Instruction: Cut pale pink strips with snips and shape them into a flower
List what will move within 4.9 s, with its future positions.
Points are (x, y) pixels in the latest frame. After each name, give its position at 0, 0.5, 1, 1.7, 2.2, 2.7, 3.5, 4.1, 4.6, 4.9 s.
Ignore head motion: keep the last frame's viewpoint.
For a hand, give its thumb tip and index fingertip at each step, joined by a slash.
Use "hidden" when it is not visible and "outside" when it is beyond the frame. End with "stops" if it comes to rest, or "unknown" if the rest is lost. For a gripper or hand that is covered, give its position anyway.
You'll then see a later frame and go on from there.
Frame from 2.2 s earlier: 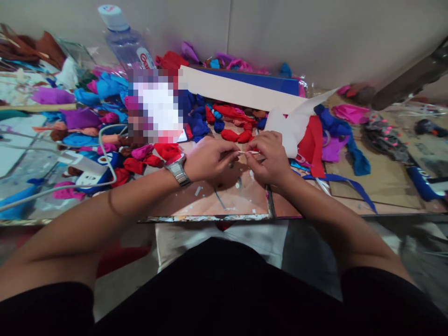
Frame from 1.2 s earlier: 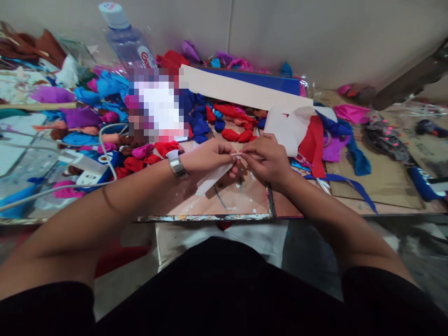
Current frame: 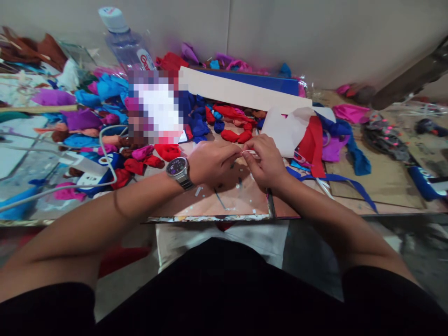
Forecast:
pale pink paper strip: (244, 152) (242, 154) (240, 156) (232, 160) (239, 156) (244, 152) (241, 153) (239, 155) (234, 156) (230, 162)
left hand: (240, 155)/(239, 156) (240, 156)/(236, 160) (238, 156)/(230, 164) (240, 154)/(241, 167) (246, 156)/(240, 164) (240, 155)/(238, 155) (238, 156)/(234, 159) (238, 158)/(232, 163) (241, 161)/(234, 170) (238, 154)/(239, 168)

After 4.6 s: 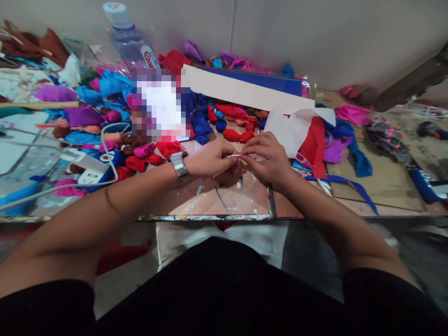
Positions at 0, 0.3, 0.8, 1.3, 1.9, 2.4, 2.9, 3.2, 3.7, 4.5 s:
pale pink paper strip: (236, 156) (232, 161) (243, 152) (245, 152) (242, 155) (243, 155) (241, 154) (240, 154) (238, 156) (244, 152)
left hand: (243, 160)/(236, 169) (240, 154)/(241, 168) (243, 154)/(239, 158) (239, 155)/(236, 156) (237, 156)/(231, 160) (239, 156)/(235, 161) (238, 156)/(232, 162) (236, 155)/(230, 163) (243, 161)/(238, 169) (240, 154)/(238, 155)

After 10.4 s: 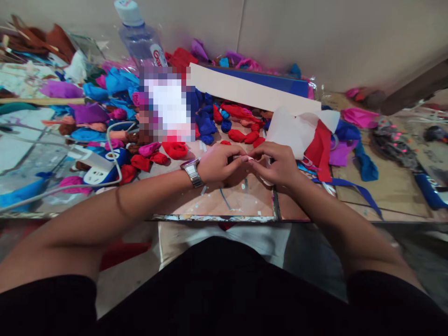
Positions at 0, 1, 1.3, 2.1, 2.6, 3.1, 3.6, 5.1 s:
left hand: (248, 159)/(247, 162) (246, 158)/(245, 161) (245, 159)/(244, 160) (249, 158)/(244, 164) (252, 151)/(248, 164) (248, 156)/(246, 158) (247, 157)/(244, 157) (253, 150)/(243, 168)

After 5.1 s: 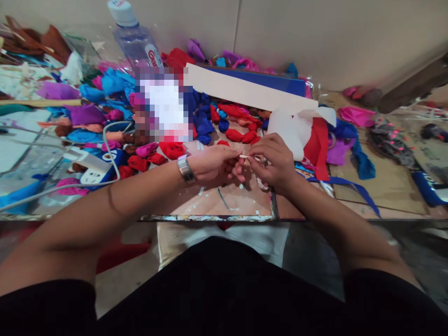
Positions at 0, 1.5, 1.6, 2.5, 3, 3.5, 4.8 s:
left hand: (250, 149)/(240, 167) (247, 154)/(249, 153) (248, 155)/(248, 154) (247, 156)/(249, 154) (242, 155)/(248, 154) (244, 155)/(246, 156) (240, 149)/(246, 149)

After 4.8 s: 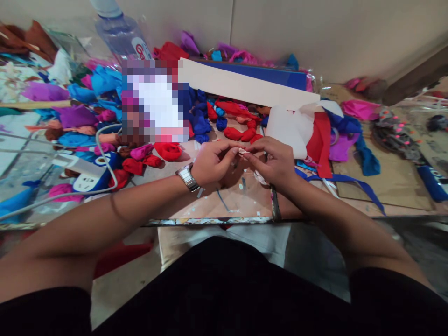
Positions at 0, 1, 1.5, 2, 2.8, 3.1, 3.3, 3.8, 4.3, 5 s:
pale pink paper strip: (244, 152) (244, 154) (245, 154) (244, 152) (246, 152) (248, 153) (249, 152) (260, 170) (258, 170) (247, 155)
left hand: (239, 149)/(245, 148) (245, 153)/(248, 155) (250, 155)/(249, 152) (247, 150)/(246, 150) (249, 154)/(249, 151) (248, 156)/(253, 149) (247, 157)/(254, 147) (248, 166)/(257, 138) (248, 158)/(252, 137) (249, 157)/(245, 151)
right hand: (245, 155)/(246, 154) (246, 158)/(245, 153) (248, 155)/(246, 153) (247, 154)/(247, 154) (245, 154)/(249, 153) (245, 154)/(250, 152) (246, 154)/(250, 152) (251, 149)/(253, 145) (249, 151)/(249, 147) (245, 156)/(246, 153)

